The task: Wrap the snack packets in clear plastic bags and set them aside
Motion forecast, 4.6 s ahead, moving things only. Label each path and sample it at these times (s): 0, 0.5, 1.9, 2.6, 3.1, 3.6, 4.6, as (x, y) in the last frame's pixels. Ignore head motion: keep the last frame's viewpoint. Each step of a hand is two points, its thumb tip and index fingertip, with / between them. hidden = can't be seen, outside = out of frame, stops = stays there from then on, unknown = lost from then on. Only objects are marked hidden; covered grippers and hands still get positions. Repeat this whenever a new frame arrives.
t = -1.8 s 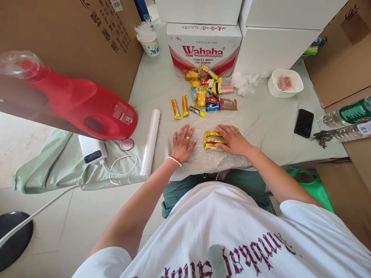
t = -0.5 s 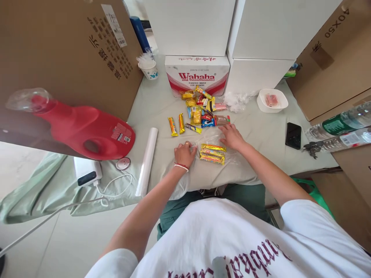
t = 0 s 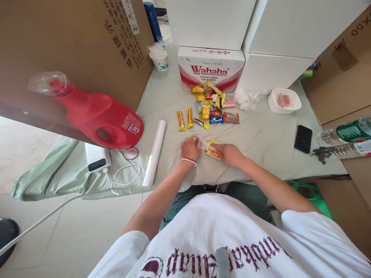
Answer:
bunch of yellow snack bars: (213, 150) (219, 150) (214, 146) (226, 153) (291, 92) (272, 98) (278, 100)
clear plastic bag: (209, 148) (219, 150) (215, 146) (228, 151) (291, 92) (272, 98) (278, 100)
left hand: (199, 141)/(199, 141) (213, 145)/(213, 147) (207, 161)/(210, 147) (225, 154)/(221, 152) (181, 167)/(184, 160) (180, 168)/(185, 160) (232, 158)/(219, 147)
right hand: (216, 150)/(211, 146) (214, 157)/(209, 152) (218, 154)/(214, 147) (228, 153)/(226, 143) (293, 89)/(294, 87) (274, 94)/(275, 96) (225, 165)/(227, 167)

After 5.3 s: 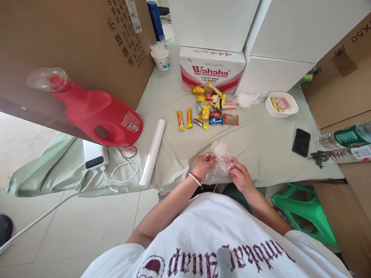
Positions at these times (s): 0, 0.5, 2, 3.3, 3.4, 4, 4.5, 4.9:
clear plastic bag: (221, 158) (220, 161) (213, 148) (212, 156) (211, 151) (223, 159) (217, 157) (215, 157)
left hand: (221, 159)/(216, 159) (215, 157)/(216, 157) (214, 157)/(205, 148) (183, 149)/(181, 148) (182, 152)/(182, 144) (202, 154)/(199, 142) (195, 154)/(197, 145) (196, 157)/(197, 145)
right hand: (228, 169)/(229, 172) (226, 152)/(226, 150) (219, 149)/(215, 150) (233, 147)/(233, 149) (232, 148)/(231, 150) (246, 147)/(244, 143) (216, 183)/(210, 185) (229, 147)/(226, 138)

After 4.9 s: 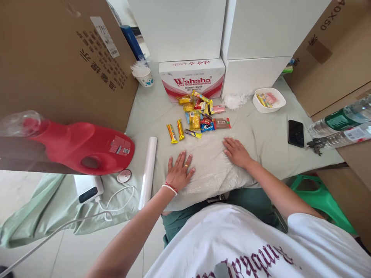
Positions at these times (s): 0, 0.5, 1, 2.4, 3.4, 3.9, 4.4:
bunch of yellow and orange snack bars: (181, 130) (181, 130) (172, 132) (207, 162) (224, 158) (222, 130) (204, 161)
left hand: (194, 169)/(193, 156) (193, 171)/(191, 157) (193, 171)/(190, 157) (195, 170)/(189, 156) (198, 171)/(189, 156) (201, 174)/(189, 157) (203, 174)/(188, 156)
right hand: (225, 152)/(221, 143) (191, 136)/(191, 133) (170, 129)/(179, 122) (210, 167)/(205, 154) (228, 163)/(226, 155) (227, 138)/(226, 128) (207, 165)/(206, 157)

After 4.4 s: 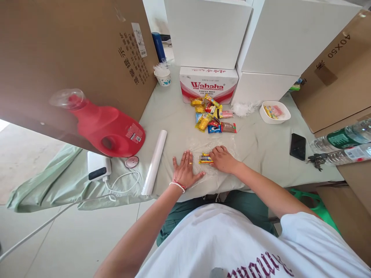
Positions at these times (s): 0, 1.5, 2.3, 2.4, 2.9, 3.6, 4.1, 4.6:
clear plastic bag: (210, 163) (209, 153) (211, 154) (207, 153) (208, 158) (213, 154) (216, 158) (203, 153)
left hand: (204, 172)/(193, 153) (187, 158)/(185, 158) (203, 163)/(210, 154) (203, 162)/(209, 157) (183, 148)/(182, 145) (212, 164)/(211, 156) (211, 168)/(211, 155) (206, 172)/(211, 160)
right hand: (210, 163)/(209, 155) (227, 153)/(222, 151) (211, 145)/(207, 144) (210, 152)/(204, 150) (206, 166)/(201, 164) (214, 170)/(208, 170) (229, 158)/(230, 159) (209, 158)/(205, 157)

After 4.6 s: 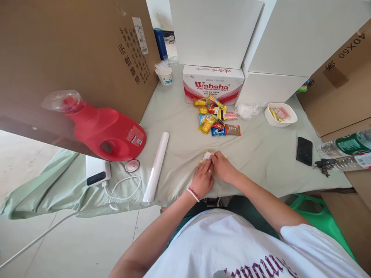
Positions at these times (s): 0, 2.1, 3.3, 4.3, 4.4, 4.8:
bunch of yellow and orange snack bars: (208, 158) (276, 115) (285, 117) stops
clear plastic bag: (208, 158) (276, 115) (285, 117) stops
clear plastic bag: hidden (247, 112) (228, 159) (226, 174) (225, 174) (214, 174)
left hand: (210, 177)/(215, 164) (180, 185)/(184, 176) (234, 163)/(225, 160) (221, 173)/(216, 167) (215, 167)/(214, 168) (210, 161)/(206, 167)
right hand: (213, 162)/(209, 160) (282, 109)/(285, 115) (243, 160)/(242, 161) (228, 160)/(227, 163) (228, 158)/(228, 161) (223, 170)/(223, 162)

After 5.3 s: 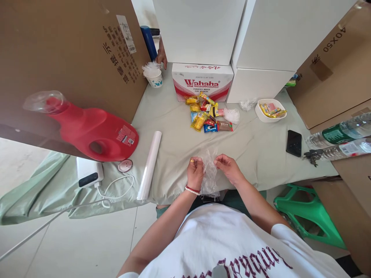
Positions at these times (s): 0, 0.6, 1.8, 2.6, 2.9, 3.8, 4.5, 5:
clear plastic bag: (209, 173) (213, 168) (216, 165) (208, 163) (212, 160) (208, 158) (216, 158) (210, 162)
left hand: (202, 156)/(199, 162) (203, 161)/(198, 163) (209, 163)/(209, 165) (180, 154)/(181, 156) (189, 164)/(195, 157) (187, 148)/(182, 147) (192, 174)/(193, 153) (183, 158)/(188, 151)
right hand: (214, 161)/(217, 161) (222, 156)/(224, 164) (211, 161)/(211, 160) (226, 154)/(227, 154) (228, 148)/(228, 149) (226, 152)/(226, 152) (239, 146)/(239, 142) (202, 192)/(191, 181)

